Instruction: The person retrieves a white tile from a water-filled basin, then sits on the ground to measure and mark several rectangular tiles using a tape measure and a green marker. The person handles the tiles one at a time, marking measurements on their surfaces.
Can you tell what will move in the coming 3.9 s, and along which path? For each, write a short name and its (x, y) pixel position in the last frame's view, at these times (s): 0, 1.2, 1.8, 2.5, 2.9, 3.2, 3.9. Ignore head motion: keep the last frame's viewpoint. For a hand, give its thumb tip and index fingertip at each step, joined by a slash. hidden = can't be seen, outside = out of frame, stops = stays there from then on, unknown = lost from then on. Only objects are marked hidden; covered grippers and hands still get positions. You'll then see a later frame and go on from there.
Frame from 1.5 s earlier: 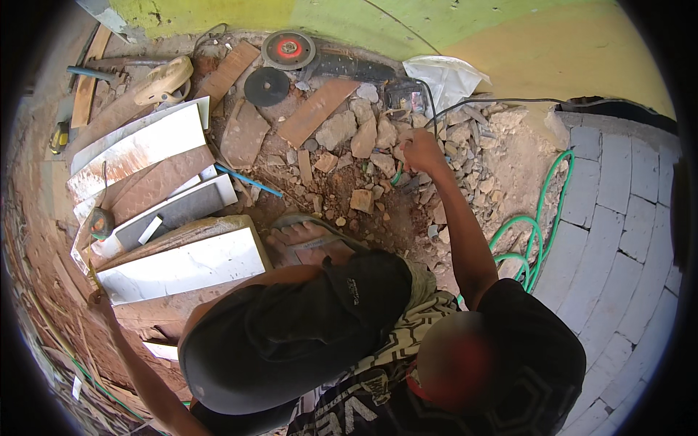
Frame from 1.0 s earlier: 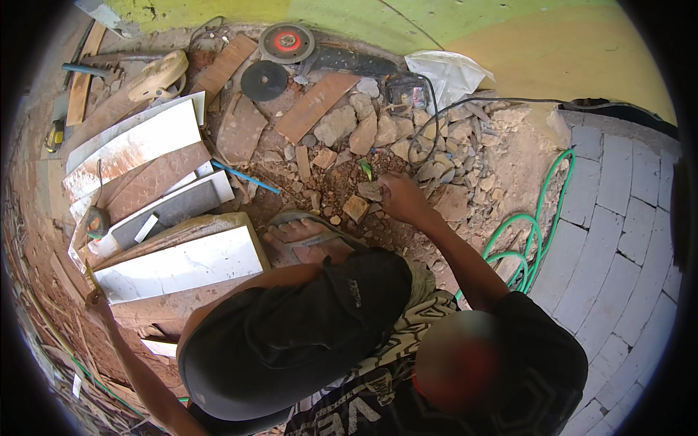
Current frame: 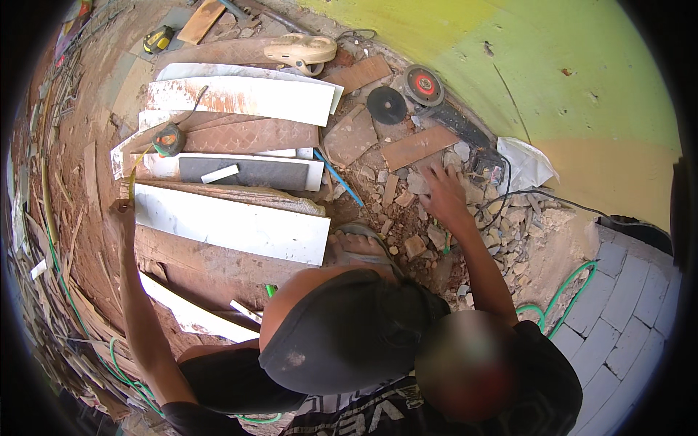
green and orange tape measure: (168, 140) (182, 132) (176, 135) (185, 137) (185, 144) (182, 138) (177, 144)
left hand: (129, 203)/(129, 202) (137, 199)/(139, 193) (138, 191)/(139, 185) (143, 210)/(143, 202) (142, 216)/(141, 210) (142, 211)/(142, 204) (138, 199)/(138, 192)
right hand: (426, 198)/(423, 169) (310, 231)/(304, 217) (343, 225)/(333, 212) (191, 41)/(192, 41) (170, 48)/(178, 46) (176, 38)/(182, 37) (135, 163)/(137, 161)

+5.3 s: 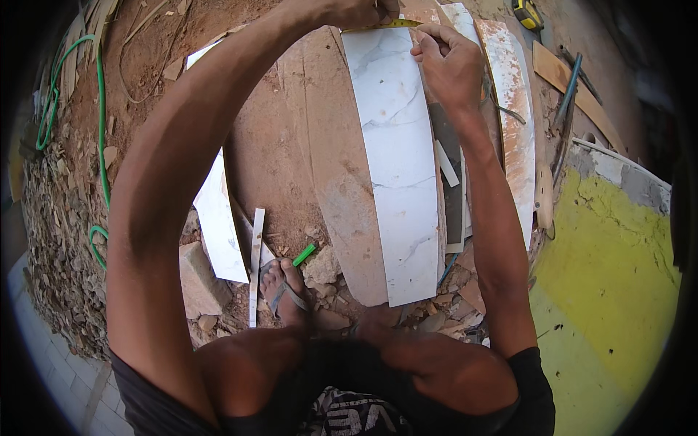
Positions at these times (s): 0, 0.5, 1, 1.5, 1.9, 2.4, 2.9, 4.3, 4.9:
green and orange tape measure: hidden (476, 81) (475, 82) (473, 81) (475, 79) (475, 82) (472, 79) (459, 77) (472, 170)
left hand: (370, 16)/(372, 21) (375, 12)/(377, 17) (364, 14)/(370, 17) (365, 16)/(374, 20) (366, 17)/(371, 20) (368, 15)/(375, 18) (366, 17)/(373, 20) (374, 17)/(380, 16) (370, 105)/(375, 110)
right hand: (424, 36)/(417, 34) (415, 33)/(413, 40) (408, 35)/(411, 42) (408, 35)/(410, 41) (407, 31)/(408, 35) (409, 31)/(407, 38) (403, 34)/(405, 37) (470, 49)/(473, 48) (481, 110)/(480, 107)

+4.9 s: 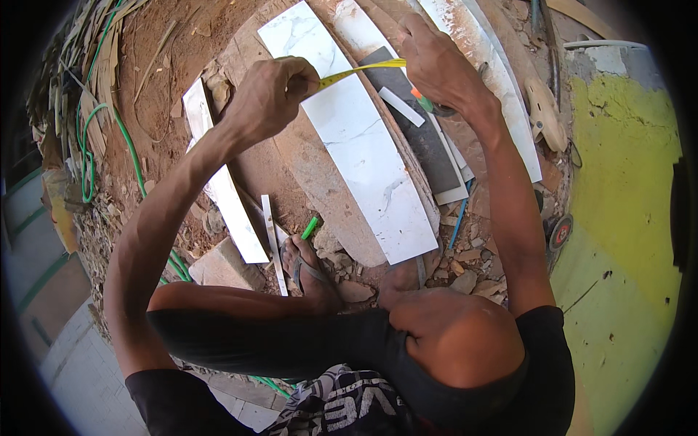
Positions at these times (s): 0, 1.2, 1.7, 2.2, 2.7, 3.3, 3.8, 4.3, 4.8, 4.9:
green and orange tape measure: (428, 101) (486, 232) (470, 218) (458, 231) stops
left hand: (301, 80)/(311, 82) (403, 242)/(413, 240) (405, 236)/(410, 237) (407, 233)/(413, 233) (407, 233)/(415, 229) (407, 230)/(413, 229) (416, 230)/(420, 230) stops
right hand: (406, 40)/(409, 38) (478, 186)/(480, 183) (485, 205)/(488, 199) (445, 249)/(448, 243) (456, 229)/(454, 227) (456, 229)/(459, 227) (439, 250)/(443, 245) stops

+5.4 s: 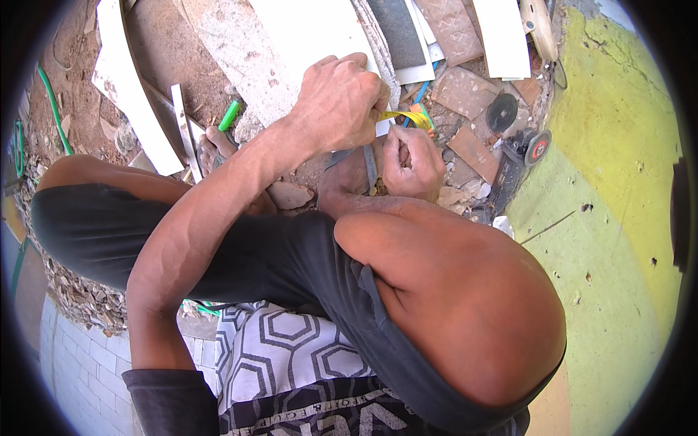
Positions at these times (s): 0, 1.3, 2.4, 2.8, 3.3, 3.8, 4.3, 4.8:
green and orange tape measure: (422, 119) (422, 120) (422, 119) (424, 120) (418, 119) (427, 122) (452, 146) (429, 112)
left hand: (366, 108)/(372, 109) (368, 108)/(374, 107) (361, 111)/(369, 110) (365, 109)/(371, 107) (357, 110)/(360, 113) (358, 122)/(371, 105) (438, 75)/(449, 70) (433, 45)/(449, 32)
right hand: (394, 136)/(397, 132) (391, 135)/(395, 131) (391, 136)/(395, 133) (392, 136)/(395, 133) (421, 151)/(422, 146) (418, 147)/(418, 139) (453, 166)/(453, 159) (444, 134)/(443, 130)

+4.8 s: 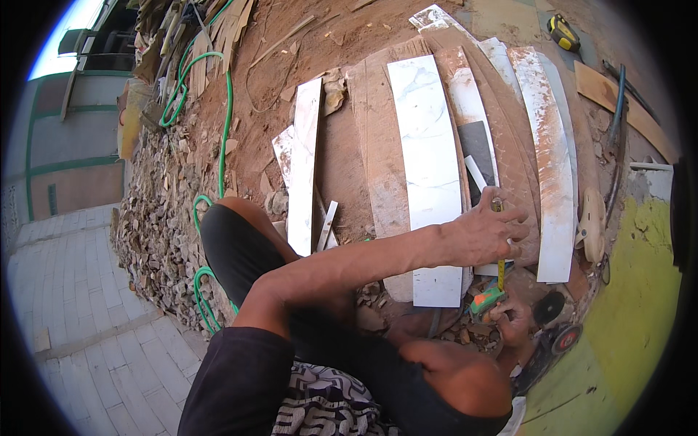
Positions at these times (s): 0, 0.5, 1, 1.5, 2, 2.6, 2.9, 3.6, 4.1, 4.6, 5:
green and orange tape measure: (487, 299) (498, 329) (495, 331) (506, 326) stops
white marble tile with dusty smear: (303, 163) (303, 163) (289, 158) (327, 49) (436, 164) (453, 226) (450, 222) (449, 219) (450, 221) (417, 185) (435, 180)
left hand: (503, 254)/(516, 246) (330, 164)/(304, 166) (306, 172)/(292, 171) (287, 110)/(273, 61) (382, 139)/(445, 128) (386, 171)/(448, 172) (387, 171)/(448, 173) (383, 167)/(449, 167) (387, 171)/(452, 169) (416, 78)/(401, 47) (410, 65)/(402, 56)
right hand: (494, 317)/(495, 313) (497, 340)/(498, 339) (496, 342)/(498, 341) (507, 334)/(511, 334) (503, 311)/(496, 306) (452, 332)/(448, 330) (444, 326)/(442, 324) (439, 321)/(435, 321) (438, 320)/(435, 319) (458, 322)/(457, 315) (444, 314)/(445, 309)

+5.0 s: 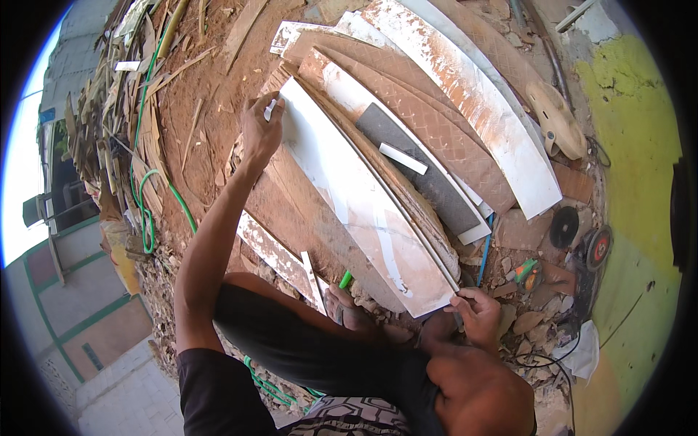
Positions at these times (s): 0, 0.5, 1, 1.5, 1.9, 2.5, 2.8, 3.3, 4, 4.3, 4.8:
white marble tile with dusty smear: (351, 196) (353, 197) (356, 194) (369, 193) (374, 196) (399, 188) (278, 164) (246, 280) (269, 296) stops
left hand: (283, 101)/(275, 95) (281, 101)/(275, 96) (263, 107)/(272, 104) (271, 105)/(274, 108) (299, 108)/(274, 90) (339, 187)/(385, 144) (242, 211)/(208, 151) (255, 293)/(240, 297) (267, 272)/(247, 278) (282, 237)/(268, 250) (271, 238)/(270, 245)
right hand: (453, 300)/(454, 293) (451, 302)/(451, 297) (452, 299)/(448, 300) (461, 296)/(455, 304) (481, 296)/(476, 302) (534, 284)/(527, 266) (548, 262)/(533, 254) (523, 228)/(517, 228) (477, 216)/(477, 221) (465, 226)/(469, 224) (482, 231)/(482, 228)

